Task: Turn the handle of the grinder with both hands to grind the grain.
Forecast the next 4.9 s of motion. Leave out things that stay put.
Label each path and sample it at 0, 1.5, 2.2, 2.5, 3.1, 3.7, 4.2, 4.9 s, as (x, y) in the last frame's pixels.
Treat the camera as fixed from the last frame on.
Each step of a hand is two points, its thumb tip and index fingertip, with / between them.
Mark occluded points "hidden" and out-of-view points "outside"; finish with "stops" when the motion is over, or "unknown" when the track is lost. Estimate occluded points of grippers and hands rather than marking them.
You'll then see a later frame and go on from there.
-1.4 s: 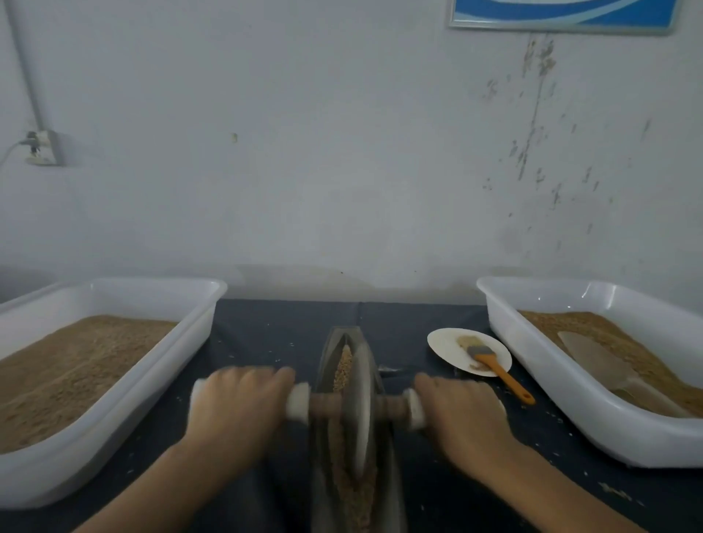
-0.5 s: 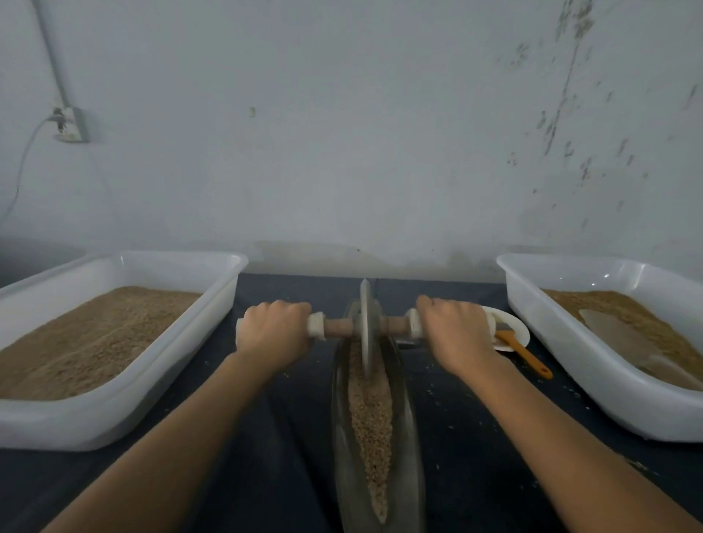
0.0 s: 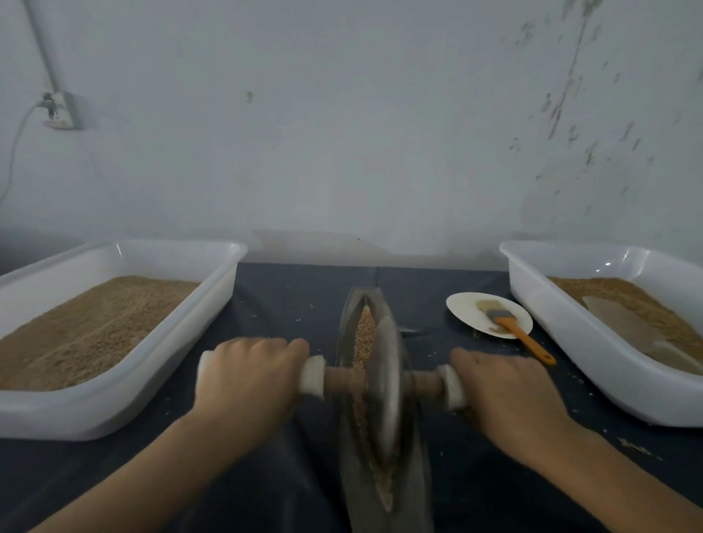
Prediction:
metal grinding wheel with wooden handles: (386, 384) (376, 366) (385, 381) (372, 315) (370, 322) (380, 382) (390, 395) (382, 374)
left hand: (291, 398)/(284, 376) (297, 384)/(290, 368) (296, 390)/(288, 372) (314, 310)/(305, 310) (312, 319)/(298, 318) (294, 397)/(281, 380) (289, 415)/(288, 385) (294, 394)/(293, 369)
right hand: (455, 404)/(455, 379) (446, 379)/(443, 357) (452, 407)/(454, 378) (425, 326)/(428, 310) (429, 329)/(430, 312) (453, 396)/(452, 369) (455, 411)/(462, 399) (448, 396)/(450, 376)

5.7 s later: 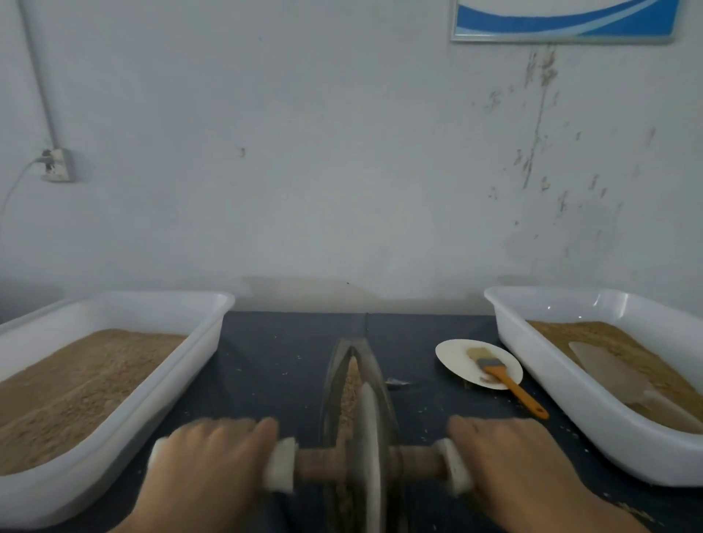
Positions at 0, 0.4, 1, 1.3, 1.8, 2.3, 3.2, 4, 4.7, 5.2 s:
metal grinding wheel with wooden handles: (369, 463) (354, 383) (362, 430) (359, 386) (364, 404) (380, 486) (369, 432) (364, 404) (367, 417) (377, 481)
left hand: (281, 469)/(267, 452) (293, 387)/(278, 385) (286, 432)/(269, 427) (292, 382)/(279, 380) (288, 403)/(276, 398) outside/(239, 491) (280, 447)/(271, 432) (280, 417)/(273, 404) (289, 420)/(278, 408) (268, 507)/(254, 481)
right hand: (451, 491)/(450, 452) (421, 385)/(415, 365) (435, 436)/(433, 415) (424, 397)/(425, 378) (429, 416)/(430, 398) (463, 501)/(464, 465) (435, 446)/(437, 423) (420, 415)/(429, 398) (430, 428)/(433, 407) outside/(464, 483)

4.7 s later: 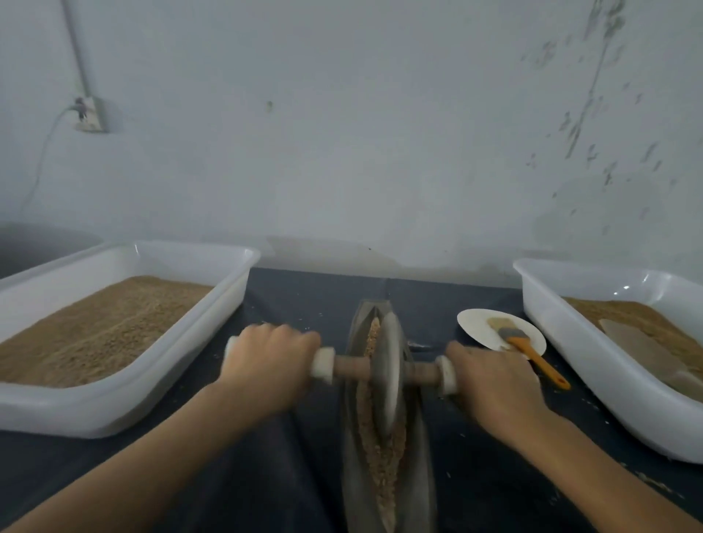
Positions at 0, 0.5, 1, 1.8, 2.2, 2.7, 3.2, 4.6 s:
metal grinding wheel with wooden handles: (388, 371) (397, 427) (370, 326) (381, 347) (384, 387) (396, 415) (382, 327) (381, 321)
left hand: (312, 368)/(302, 356) (292, 441)/(281, 416) (321, 328)/(310, 331) (318, 339)/(308, 336) (308, 390)/(298, 376) (281, 425)/(292, 401) (322, 319)/(316, 314) (323, 314)/(313, 312)
right hand: (448, 388)/(454, 368) (498, 497)/(484, 437) (436, 327)/(432, 313) (439, 363)/(440, 342) (476, 434)/(466, 397) (470, 462)/(469, 422) (432, 338)/(435, 324) (436, 334)/(440, 320)

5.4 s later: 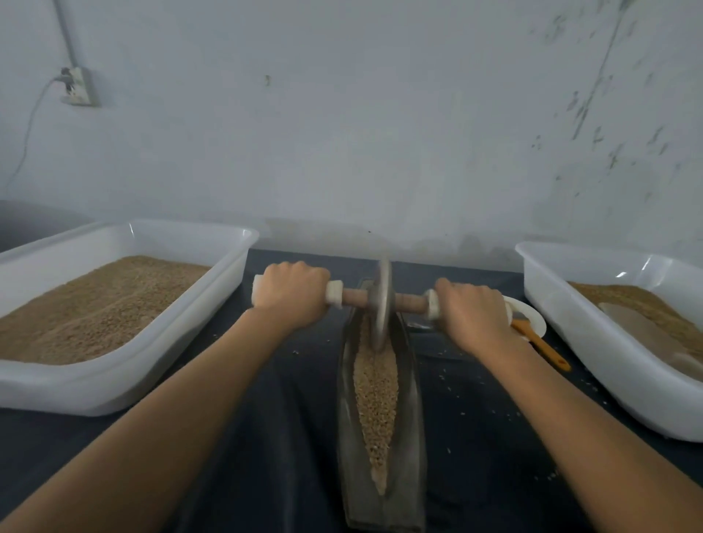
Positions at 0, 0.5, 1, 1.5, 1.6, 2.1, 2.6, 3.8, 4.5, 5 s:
metal grinding wheel with wooden handles: (382, 301) (390, 372) (384, 375) (385, 310) (387, 329) (376, 328) (389, 393) (380, 332) (385, 322) (377, 325)
left hand: (324, 293)/(317, 289) (305, 366)/(302, 349) (293, 380)/(289, 369) (322, 298)/(315, 297) (319, 313)/(313, 311) (319, 323)/(302, 327) (272, 403)/(266, 391) (316, 325)/(302, 324) (321, 313)/(309, 312) (316, 325)/(299, 322)
right hand: (441, 311)/(444, 298) (459, 402)/(467, 381) (487, 415)/(480, 382) (440, 317)/(449, 310) (447, 346)/(458, 337) (465, 346)/(466, 331) (503, 432)/(503, 402) (460, 348)/(471, 336) (451, 336)/(463, 327) (461, 341)/(469, 327)

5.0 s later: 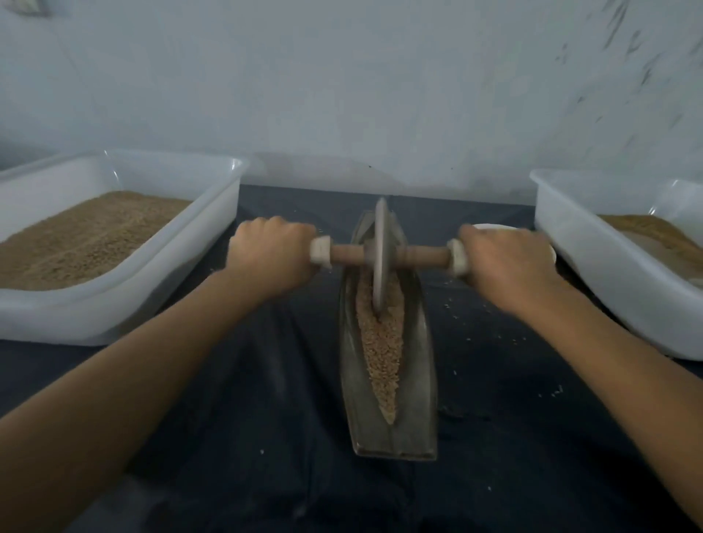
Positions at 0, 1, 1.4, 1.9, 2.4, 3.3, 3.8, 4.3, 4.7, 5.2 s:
metal grinding wheel with wooden handles: (381, 255) (381, 258) (387, 299) (395, 312) (385, 234) (383, 275) (390, 238) (392, 326) (388, 248) (380, 268)
left hand: (316, 256)/(299, 253) (314, 253)/(299, 248) (300, 307)/(287, 288) (291, 330)/(290, 298) (319, 225)/(312, 218) (308, 275)/(301, 261) (323, 222)/(320, 215) (281, 352)/(281, 313) (319, 236)/(315, 229) (317, 266)/(303, 261)
right hand: (468, 271)/(478, 255) (466, 268)/(468, 252) (492, 338)/(488, 299) (500, 356)/(501, 322) (460, 242)/(463, 231) (479, 313)/(479, 285) (468, 247)/(466, 236) (506, 374)/(506, 328) (467, 265)/(472, 255) (449, 278)/(448, 260)

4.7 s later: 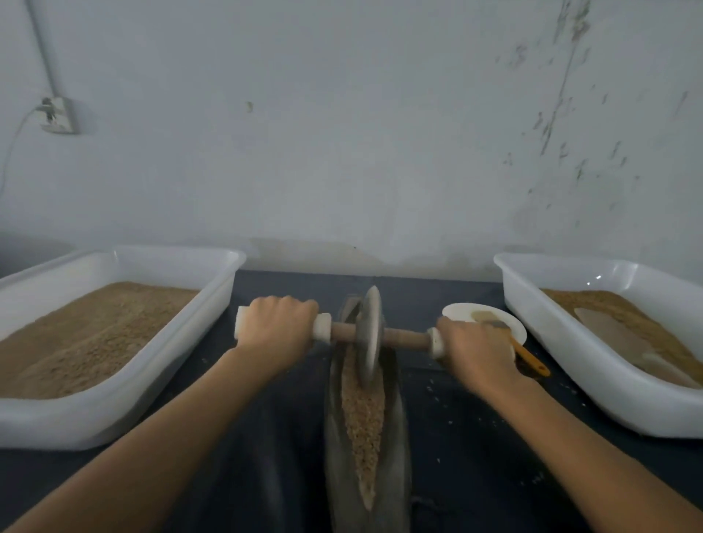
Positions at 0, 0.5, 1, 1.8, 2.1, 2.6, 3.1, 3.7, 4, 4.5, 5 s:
metal grinding wheel with wooden handles: (370, 335) (363, 356) (382, 426) (384, 421) (367, 318) (375, 404) (368, 383) (369, 331) (381, 429) (375, 347) (367, 342)
left hand: (307, 326)/(304, 320) (305, 355)/(292, 352) (260, 457)/(264, 428) (269, 444)/(268, 417) (310, 314)/(302, 311) (296, 413)/(271, 404) (293, 389)/(278, 382) (307, 324)/(301, 320) (261, 451)/(256, 431) (305, 336)/(300, 329) (306, 343)/(291, 339)
right hand: (444, 349)/(447, 339) (428, 363)/(425, 347) (503, 464)/(483, 430) (473, 468)/(465, 424) (415, 327)/(419, 315) (467, 442)/(459, 405) (450, 405)/(450, 381) (418, 342)/(425, 330) (496, 448)/(488, 424) (429, 364)/(439, 354) (452, 357)/(449, 340)

